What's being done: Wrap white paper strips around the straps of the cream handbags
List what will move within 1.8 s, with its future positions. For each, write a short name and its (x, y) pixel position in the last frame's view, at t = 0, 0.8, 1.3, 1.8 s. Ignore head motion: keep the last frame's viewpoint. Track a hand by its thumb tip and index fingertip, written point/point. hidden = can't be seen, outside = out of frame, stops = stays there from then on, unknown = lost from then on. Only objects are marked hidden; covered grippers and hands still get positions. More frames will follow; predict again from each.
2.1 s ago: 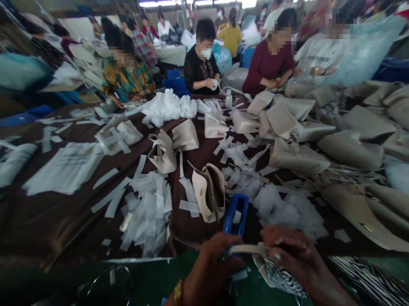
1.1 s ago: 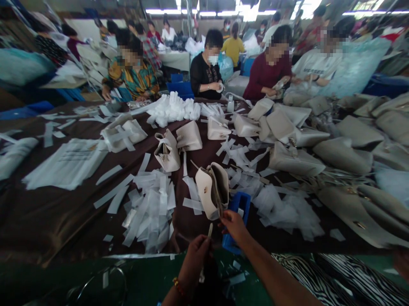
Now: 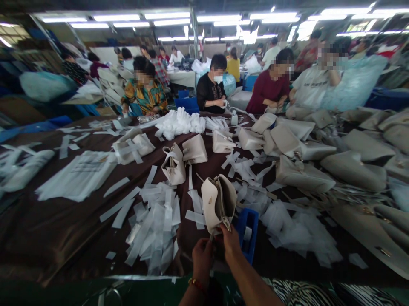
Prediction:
left hand: (214, 238)/(213, 244) (217, 216)/(210, 216) (214, 211)/(214, 219) (208, 217)/(206, 226)
right hand: (220, 223)/(221, 222) (220, 215)/(217, 214) (221, 216)/(220, 217) unknown

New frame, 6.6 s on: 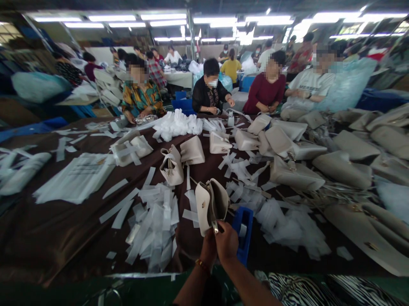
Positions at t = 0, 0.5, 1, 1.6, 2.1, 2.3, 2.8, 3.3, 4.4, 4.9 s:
cream handbag strap: (215, 229) (212, 258) (215, 254) (218, 250) (218, 249) (216, 247) (217, 246) (215, 247) (215, 244) (213, 243)
right hand: (217, 229)/(215, 222) (215, 228)/(211, 225) (211, 219)/(212, 226) (211, 214)/(214, 223) (211, 214)/(213, 218) (210, 213)/(213, 216) (210, 221)/(211, 222) (214, 222)/(212, 222) (220, 261)/(218, 261) (219, 257)/(218, 260)

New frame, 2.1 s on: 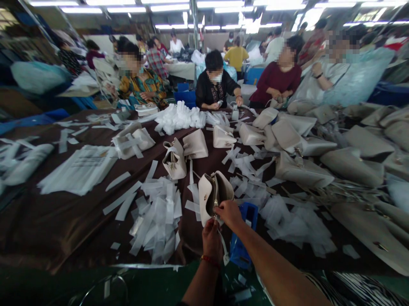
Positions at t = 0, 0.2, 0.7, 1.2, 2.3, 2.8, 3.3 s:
cream handbag strap: (222, 243) (220, 241) (221, 240) (219, 241) (219, 238) stops
left hand: (218, 220)/(216, 219) (217, 219)/(214, 218) (216, 220)/(209, 222) (218, 222)/(212, 222) (219, 245)/(214, 244) (223, 247)/(223, 252) (218, 245)/(221, 249)
right hand: (215, 208)/(217, 212) (214, 207)/(216, 210) (214, 215)/(215, 216) (218, 216)/(216, 216) (225, 255)/(222, 255) (223, 251)/(222, 253) unknown

